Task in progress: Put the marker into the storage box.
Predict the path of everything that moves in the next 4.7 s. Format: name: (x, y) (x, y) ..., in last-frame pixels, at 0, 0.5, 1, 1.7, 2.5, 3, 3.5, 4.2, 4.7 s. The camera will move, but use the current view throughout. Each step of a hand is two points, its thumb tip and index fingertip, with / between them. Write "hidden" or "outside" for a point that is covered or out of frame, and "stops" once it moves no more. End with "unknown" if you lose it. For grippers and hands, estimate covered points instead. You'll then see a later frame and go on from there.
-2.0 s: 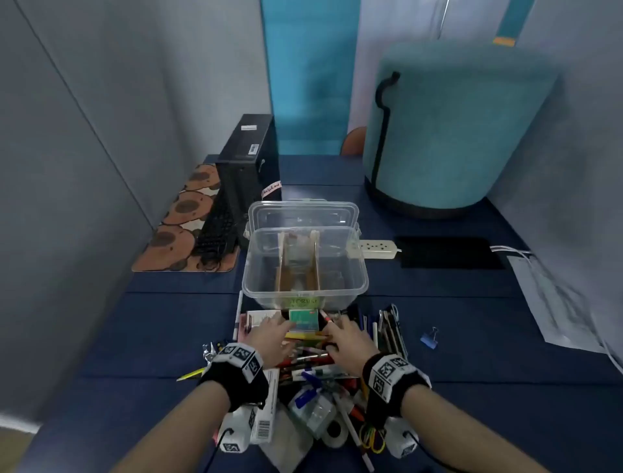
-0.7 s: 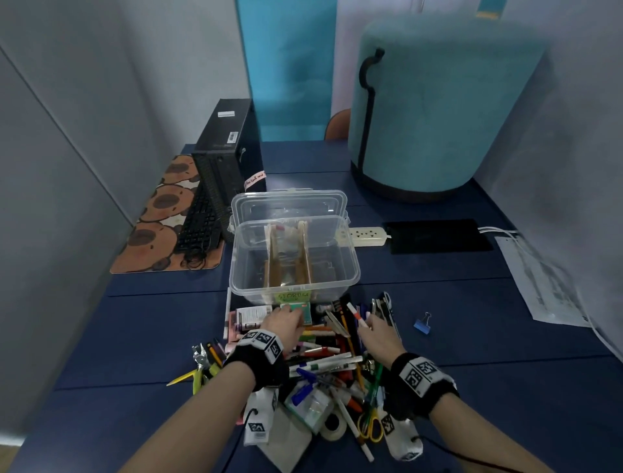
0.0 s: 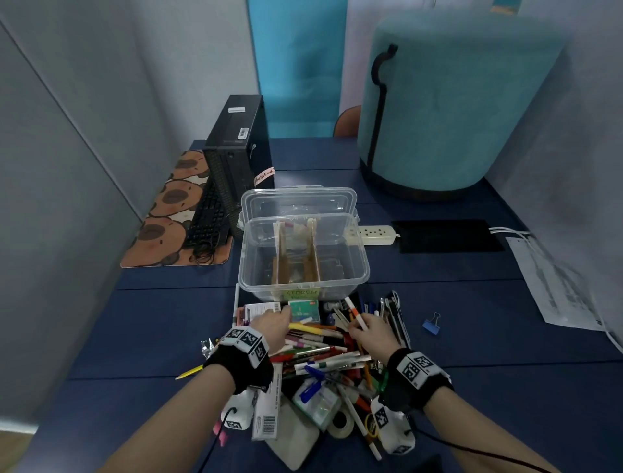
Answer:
white markers, one with orange band: (356, 314) (330, 327) (362, 311) (365, 310) (349, 332) (319, 347) (352, 320) (363, 314) (385, 321)
white markers with yellow and pink bands: hidden (248, 326) (254, 321) (247, 318) (238, 315) (268, 326) (296, 328) (291, 315) (286, 304)
left hand: (277, 326)/(285, 318) (251, 330)/(248, 328) (257, 326)/(254, 330) (272, 341)/(275, 322) (233, 332)/(232, 337) (261, 339)/(259, 343) (291, 343)/(288, 345) (306, 371)/(300, 360) (296, 323)/(296, 327)
right hand: (351, 328)/(350, 330) (329, 345)/(336, 344) (351, 330)/(348, 330) (355, 302)/(352, 317) (351, 360)/(350, 353) (325, 362)/(323, 337) (349, 330)/(357, 339) (356, 333)/(363, 342) (368, 327)/(366, 338)

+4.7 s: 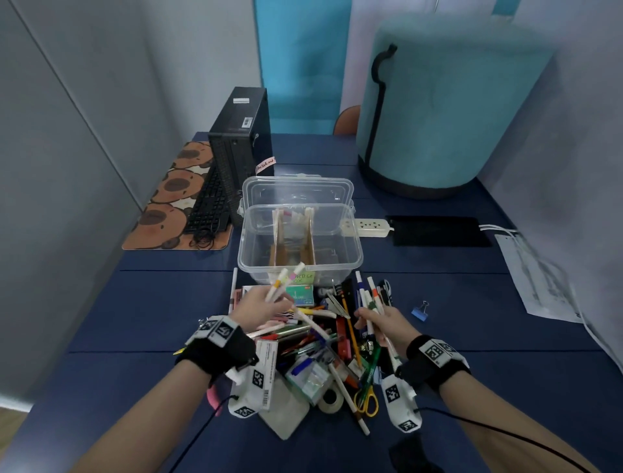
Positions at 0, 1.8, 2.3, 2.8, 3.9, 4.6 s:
white markers, one with orange band: (376, 302) (344, 240) (267, 228) (261, 252) (270, 255) (270, 255)
yellow marker with white cap: (317, 313) (317, 313) (317, 313) (317, 313) (317, 313) (324, 298)
left hand: (292, 301)/(292, 305) (281, 244)/(283, 249) (247, 258)/(244, 252) (248, 259)/(249, 254) (248, 313)/(255, 308) (253, 315)/(254, 307)
right hand: (359, 308)/(357, 319) (328, 233)/(320, 232) (258, 219)/(259, 221) (256, 245)/(261, 249) (327, 315)/(327, 303) (346, 288)/(348, 292)

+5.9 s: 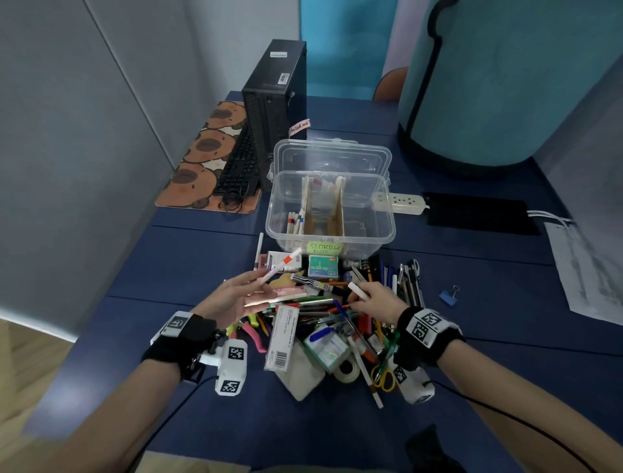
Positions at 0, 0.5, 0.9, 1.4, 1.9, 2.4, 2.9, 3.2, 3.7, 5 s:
yellow marker with white cap: (359, 292) (353, 306) (441, 305) (409, 301) (423, 307) (420, 277) (399, 281) (379, 256) (367, 231) (348, 217)
white marker with red band: (280, 266) (292, 239) (325, 285) (338, 306) (337, 300) (317, 257) (279, 215) (256, 160) (293, 149) hidden
blue-capped marker: hidden hidden hidden hidden hidden (349, 282) (315, 241) (290, 194) (288, 194) hidden
left hand: (263, 282)/(273, 275) (294, 262)/(295, 285) (315, 294)/(319, 301) (339, 325)/(331, 310) (334, 313)/(329, 308) (330, 280)/(325, 281) (294, 231)/(287, 243) (274, 180)/(271, 189) (291, 172)/(283, 174) (301, 210)/(302, 219)
right hand: (352, 304)/(350, 301) (347, 314)/(354, 308) (422, 275)/(417, 278) (412, 307)/(413, 305) (401, 307)/(399, 298) (407, 276)/(411, 279) (386, 246)/(374, 256) (368, 219)/(353, 225) (356, 197)/(343, 202) (333, 192)/(325, 192)

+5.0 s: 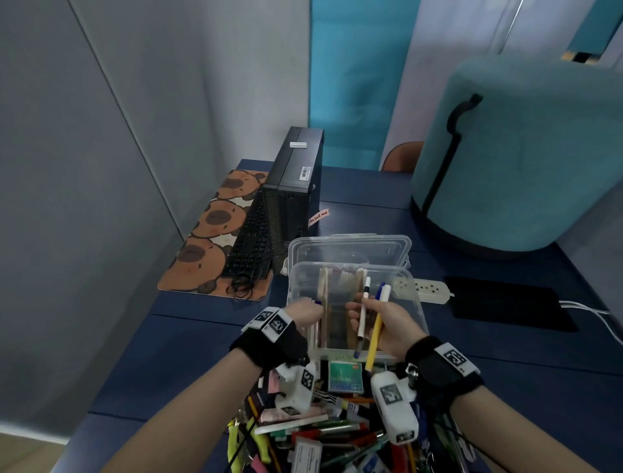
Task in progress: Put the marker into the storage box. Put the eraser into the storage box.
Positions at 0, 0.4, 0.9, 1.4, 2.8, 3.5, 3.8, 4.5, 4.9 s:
yellow marker with white cap: (378, 328) (317, 314) (307, 328) (309, 321) stops
slim white marker: (268, 352) (268, 352) (268, 352) (265, 342) (235, 351) (279, 349) (301, 311) (304, 322) (304, 322)
plain white marker: (291, 424) (291, 424) (291, 424) (291, 424) (272, 424) (319, 369) (330, 315) (316, 327) hidden
long white box with barcode: (307, 456) (307, 456) (307, 456) (307, 456) (307, 456) (307, 456) (307, 456) (307, 456) outside
left hand: (321, 310)/(321, 316) (294, 313)/(289, 304) (258, 313)/(269, 313) (271, 357)/(255, 358) (236, 344)/(243, 346) (278, 344)/(284, 316) (305, 316)/(299, 289) (295, 323)/(299, 320) (342, 467)/(316, 408)
right hand: (360, 299)/(351, 297) (305, 291)/(301, 296) (301, 304)/(301, 304) (323, 357)/(311, 352) (287, 423)/(277, 396) (316, 367)/(307, 357) (327, 315)/(333, 304) (324, 337)/(320, 338) (349, 446)/(345, 448)

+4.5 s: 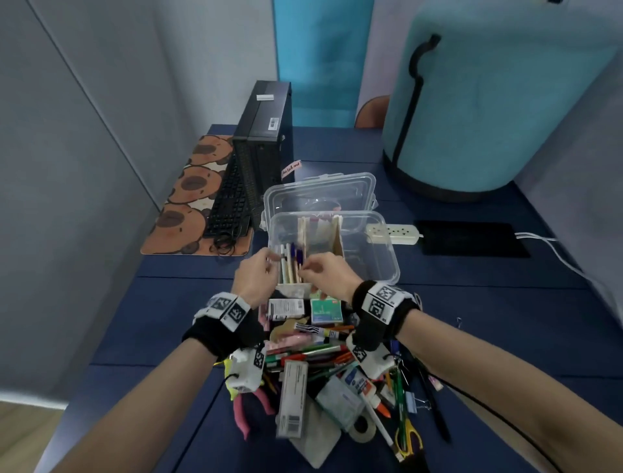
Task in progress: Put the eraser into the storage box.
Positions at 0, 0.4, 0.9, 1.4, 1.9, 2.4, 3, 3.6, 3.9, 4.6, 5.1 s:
long white box with barcode: (292, 398) (293, 397) (307, 353) (354, 336) (349, 340) (351, 297) (373, 230) (332, 247) (328, 264) stops
flat white rounded eraser block: (317, 437) (317, 437) (317, 437) (316, 437) (320, 437) (289, 371) (328, 266) hidden hidden hidden hidden
left hand: (276, 264)/(279, 262) (325, 376)/(301, 335) (321, 348)/(299, 326) (320, 409)/(300, 384) (332, 437)/(296, 386) (297, 363)/(296, 341) (324, 257)/(328, 249) (342, 286)/(324, 284) (325, 292)/(326, 276) (327, 292)/(318, 260) (327, 296)/(321, 254)
right hand: (302, 271)/(299, 274) (331, 361)/(328, 363) (335, 371)/(333, 354) (359, 351)/(354, 339) (352, 353)/(346, 345) (359, 307)/(357, 300) (380, 233)/(376, 229) (329, 245)/(329, 233) (333, 267)/(329, 260) (331, 267)/(327, 267) (325, 271)/(325, 264)

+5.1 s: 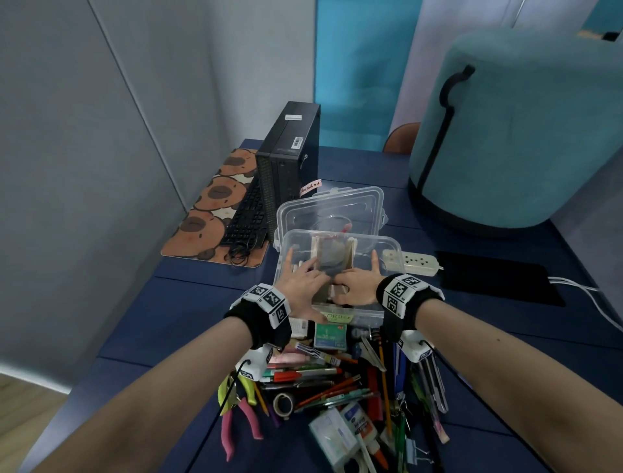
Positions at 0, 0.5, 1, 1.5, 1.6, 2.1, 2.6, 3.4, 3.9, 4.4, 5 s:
small white and purple box: (290, 329) (290, 329) (290, 329) (290, 329) (290, 329) (291, 325) (273, 299) (330, 268) (328, 279) (321, 289) (322, 293)
left hand: (331, 320)/(330, 275) (297, 303)/(295, 279) (315, 399)/(323, 381) (281, 364)/(282, 349) (274, 344)/(271, 323) (273, 326)/(278, 308) (261, 307)/(263, 291) (329, 262)/(330, 255) (344, 283)/(320, 279) (329, 297)/(318, 282) (323, 290)/(322, 288)
right hand: (332, 294)/(333, 286) (329, 289)/(329, 272) (335, 390)/(328, 386) (316, 463)/(328, 424) (313, 442)/(325, 415) (329, 351)/(330, 344) (336, 291)/(332, 280) (341, 290)/(339, 279) (344, 290)/(343, 283) (344, 294)/(343, 290) (342, 294)/(341, 289)

